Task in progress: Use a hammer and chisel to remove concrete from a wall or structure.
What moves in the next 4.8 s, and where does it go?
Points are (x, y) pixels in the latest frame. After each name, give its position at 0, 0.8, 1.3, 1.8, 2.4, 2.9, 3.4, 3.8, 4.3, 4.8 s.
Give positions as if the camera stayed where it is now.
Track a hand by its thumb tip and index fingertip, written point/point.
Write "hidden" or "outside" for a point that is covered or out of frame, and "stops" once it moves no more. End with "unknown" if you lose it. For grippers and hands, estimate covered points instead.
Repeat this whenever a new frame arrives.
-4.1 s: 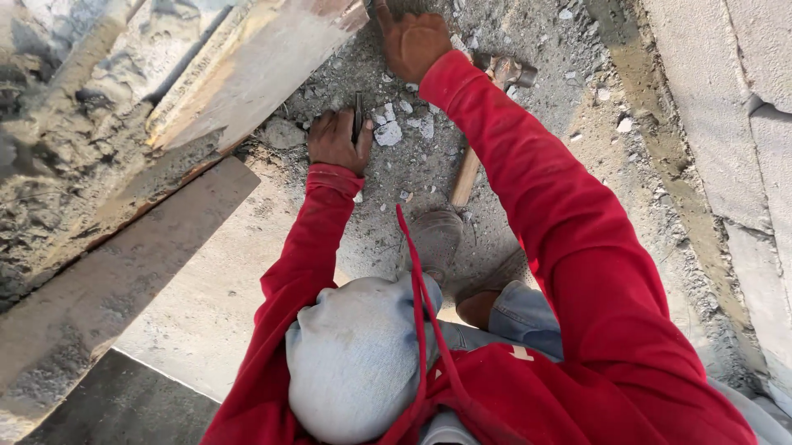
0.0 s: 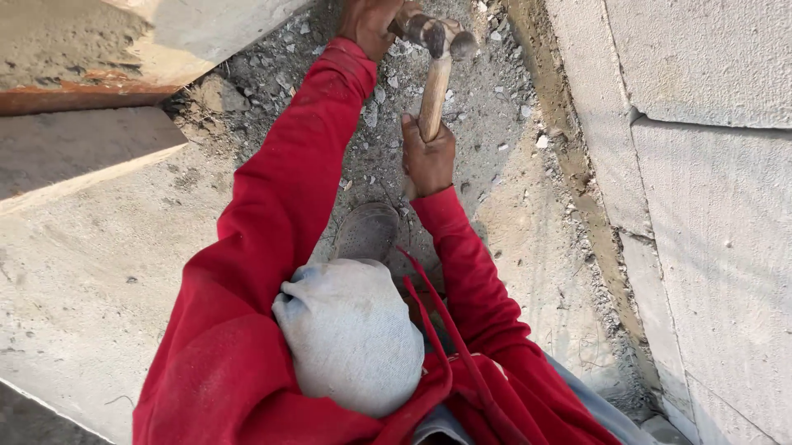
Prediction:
wooden-handled ball-peen hammer: (437, 80) (523, 106) (425, 54) (580, 175) (496, 104) (414, 75) (415, 86) (493, 98) (412, 66) (411, 73)
dark metal chisel: hidden (387, 22) outside (389, 22) (394, 56) (382, 15) (376, 31) (382, 43) (371, 3) hidden
right hand: (414, 116)/(415, 135) (463, 131)/(465, 143) (423, 106)/(427, 136) (504, 146)/(509, 146) (442, 138)/(448, 150) (382, 121)/(392, 137) (387, 134)/(394, 147) (442, 132)/(447, 141) (393, 107)/(401, 123) (419, 118)/(422, 133)

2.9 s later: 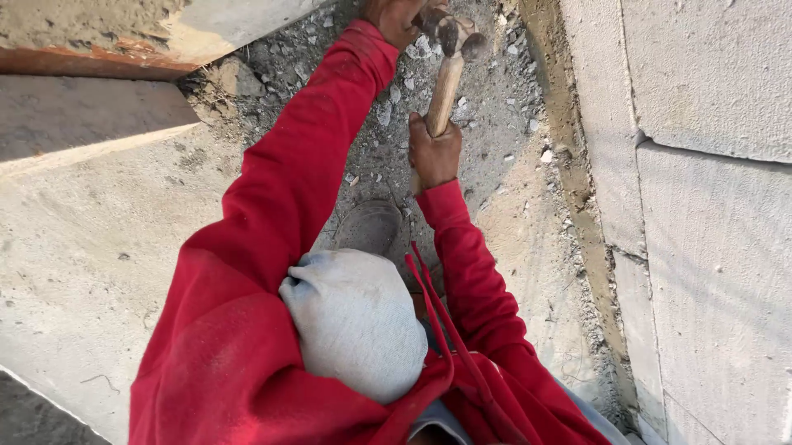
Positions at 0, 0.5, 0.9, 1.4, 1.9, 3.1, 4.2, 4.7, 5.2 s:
wooden-handled ball-peen hammer: (448, 79) (446, 90) (526, 111) (448, 70) (448, 76) (528, 119) (435, 91) (516, 175) (530, 104)
dark metal chisel: (418, 20) (410, 35) (415, 46) (407, 7) hidden (378, 2) (394, 2) (417, 24) (416, 58)
left hand: (428, 15)/(425, 4) (425, 31)/(420, 31) (426, 39)/(421, 37) outside unknown
right hand: (409, 120)/(417, 136) (412, 132)/(416, 147) (471, 137)/(474, 146) (423, 107)/(428, 123) (449, 120)/(449, 136) (495, 141)/(492, 141) (431, 116)/(434, 120) (484, 153)/(479, 159) (496, 129)/(496, 125)

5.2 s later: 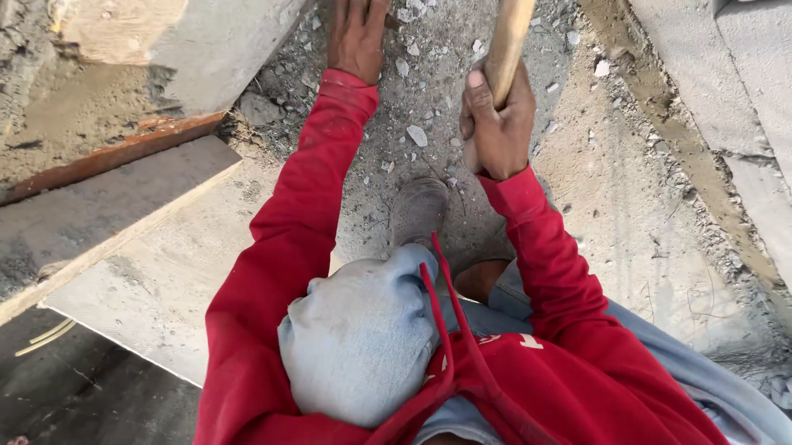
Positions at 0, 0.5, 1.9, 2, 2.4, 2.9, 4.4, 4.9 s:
wooden-handled ball-peen hammer: (510, 31) (602, 110) outside (605, 106) (455, 37) (516, 127) (618, 76) (422, 49)
dark metal chisel: (389, 20) hidden hidden hidden outside outside hidden outside
right hand: (477, 76)/(480, 70) (523, 115)/(539, 108) (781, 174)/(728, 152) (533, 132)/(535, 118) (423, 90)/(436, 104) (447, 105)/(449, 107) (514, 104)/(528, 111) (410, 96)/(423, 110)

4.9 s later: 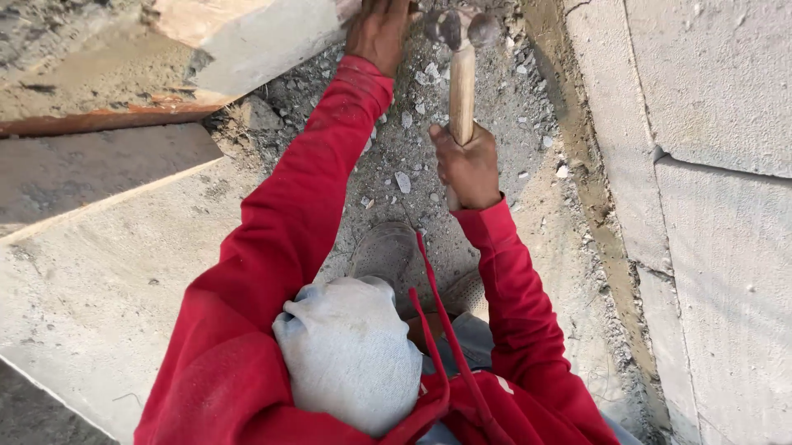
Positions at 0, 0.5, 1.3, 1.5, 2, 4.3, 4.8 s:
wooden-handled ball-peen hammer: (462, 80) (456, 64) (431, 135) (393, 157) (385, 120) hidden hidden
dark metal chisel: (412, 7) (395, 17) (369, 31) (355, 39) (372, 32) (387, 70) (411, 57)
right hand: (439, 118)/(447, 134) (435, 110)/(443, 127) (438, 152)/(451, 142) (431, 163)/(436, 142) (431, 137)/(435, 119) outside/(406, 1) unknown

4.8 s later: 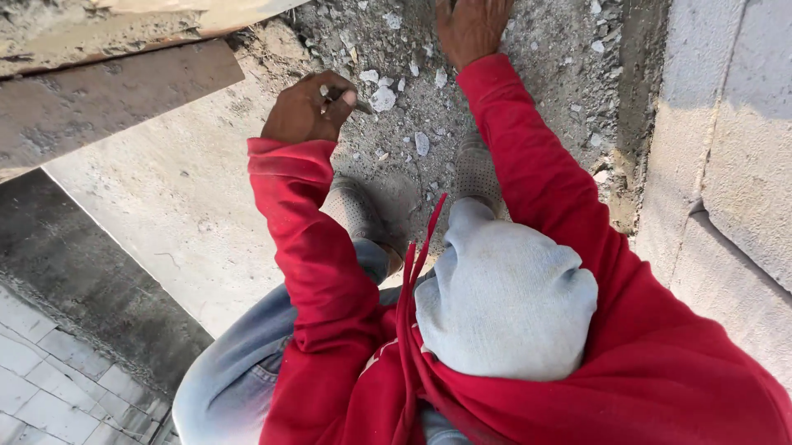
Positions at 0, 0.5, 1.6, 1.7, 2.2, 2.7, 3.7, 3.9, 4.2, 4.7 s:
wooden-handled ball-peen hammer: hidden (494, 145) (473, 183) (463, 214) (420, 206) (430, 230) (419, 154) (428, 174) (428, 238) (434, 150)
dark metal chisel: (356, 104) (311, 126) (327, 50) (312, 61) (385, 120) (424, 16) (423, 7) (425, 65) (401, 54) (397, 39)
left hand: (352, 93)/(346, 90) (307, 127)/(305, 116) (339, 46)/(327, 39) (328, 61)/(316, 51) (378, 98)/(374, 80) (396, 5)/outside (395, 1)/(418, 2) (416, 54)/(446, 67) (377, 33)/(394, 25) (376, 21)/(393, 13)

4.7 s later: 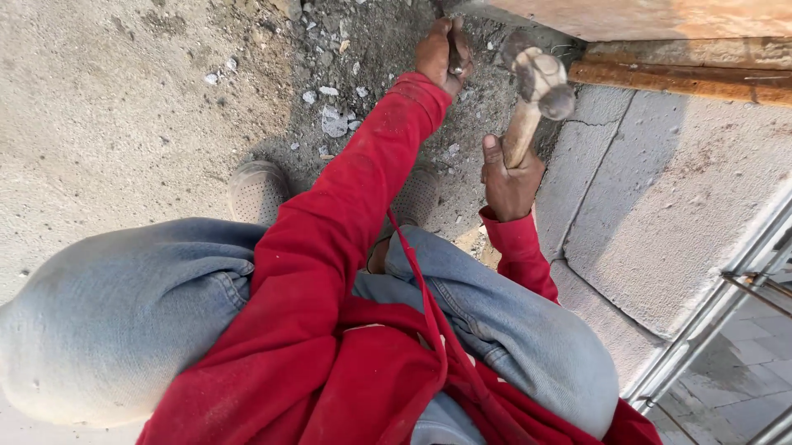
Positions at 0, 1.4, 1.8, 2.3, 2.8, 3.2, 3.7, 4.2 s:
wooden-handled ball-peen hammer: (523, 124) (522, 104) (612, 227) (559, 128) (499, 120) (639, 271) (666, 295) (714, 299)
dark metal chisel: (452, 47) (484, 31) (483, 37) (460, 49) (469, 35) (469, 38) (461, 42) (460, 33)
left hand: (444, 24)/(460, 27) (473, 27)/(486, 34) (469, 26)/(482, 37) (456, 32)/(468, 43) (462, 22)/(478, 36) (461, 20)/(471, 28) (455, 21)/(466, 26) (459, 9)/(468, 19)
right hand: (482, 147)/(487, 165) (498, 136)/(503, 160) (561, 182)/(560, 188) (511, 145)/(516, 152) (475, 146)/(481, 162) (576, 187)/(564, 188) (569, 179)/(557, 186) (628, 205)/(629, 205)

